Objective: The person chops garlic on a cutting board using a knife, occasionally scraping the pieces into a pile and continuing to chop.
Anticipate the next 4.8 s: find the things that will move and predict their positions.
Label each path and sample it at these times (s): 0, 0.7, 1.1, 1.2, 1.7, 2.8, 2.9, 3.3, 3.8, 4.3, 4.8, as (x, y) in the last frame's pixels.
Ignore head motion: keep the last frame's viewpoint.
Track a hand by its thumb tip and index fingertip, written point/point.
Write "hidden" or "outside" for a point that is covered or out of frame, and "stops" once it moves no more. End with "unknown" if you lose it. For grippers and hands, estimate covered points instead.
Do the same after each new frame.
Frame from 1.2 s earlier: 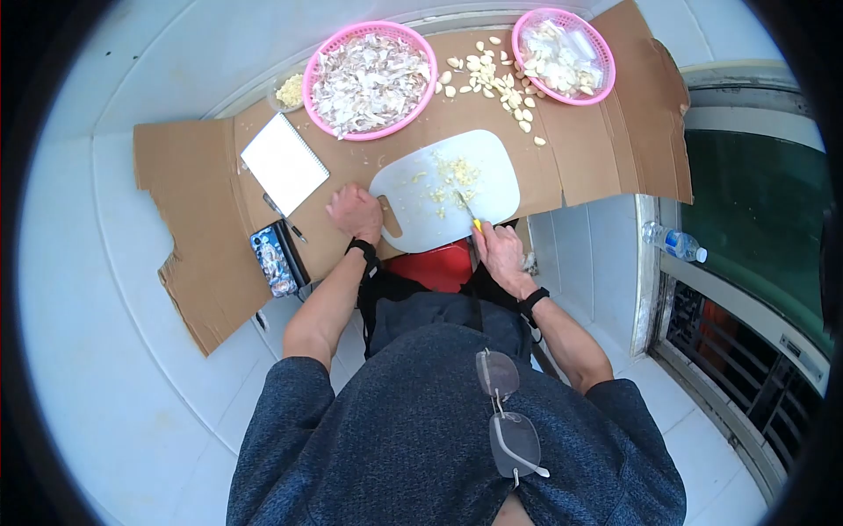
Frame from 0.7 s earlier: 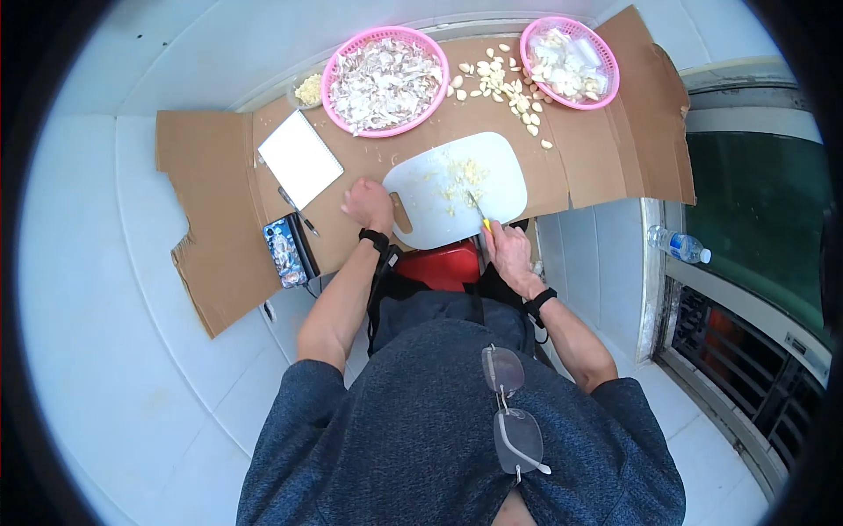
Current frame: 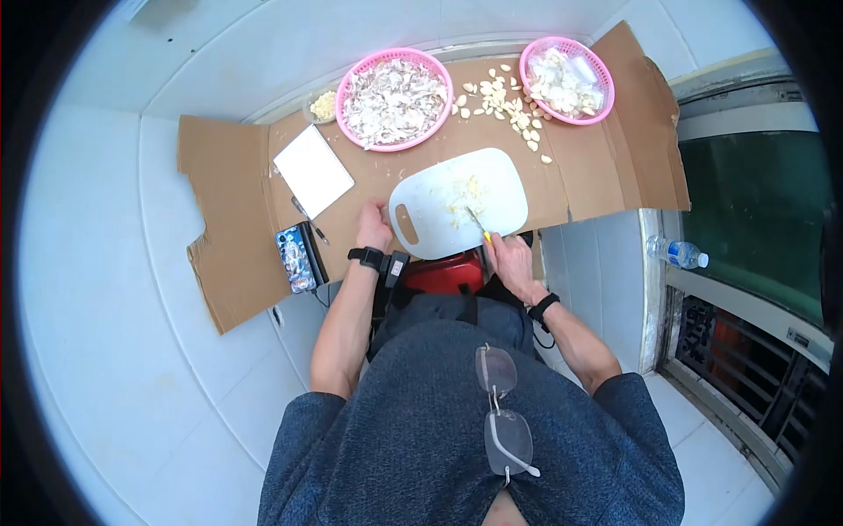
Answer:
small knife with yellow handle: (482, 229) (486, 218) (487, 214) (487, 215) (491, 215) (504, 214) (500, 216) (500, 217) stops
right hand: (486, 243)/(494, 242) (490, 232)/(498, 232) (489, 228)/(498, 228) (490, 228)/(499, 228) (493, 229)/(501, 227) (504, 228)/(512, 230) (501, 231)/(509, 233) (500, 231)/(507, 231) stops

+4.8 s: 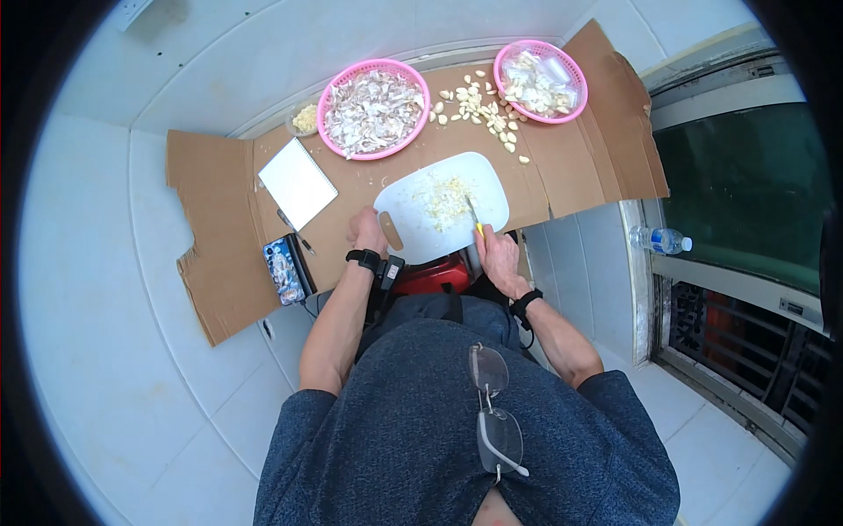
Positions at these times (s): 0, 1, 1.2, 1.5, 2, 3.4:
small knife with yellow handle: (476, 220) (473, 219) (471, 218) (470, 221) (468, 217) (456, 210)
left hand: (372, 207)/(373, 211) (382, 224)/(374, 227) (381, 227)/(375, 229) (379, 230)/(373, 229) stops
right hand: (476, 234)/(484, 235) (474, 233)/(483, 234) (473, 231)/(481, 231) (472, 234)/(480, 235) (471, 231)/(479, 232) (458, 223)/(467, 222)

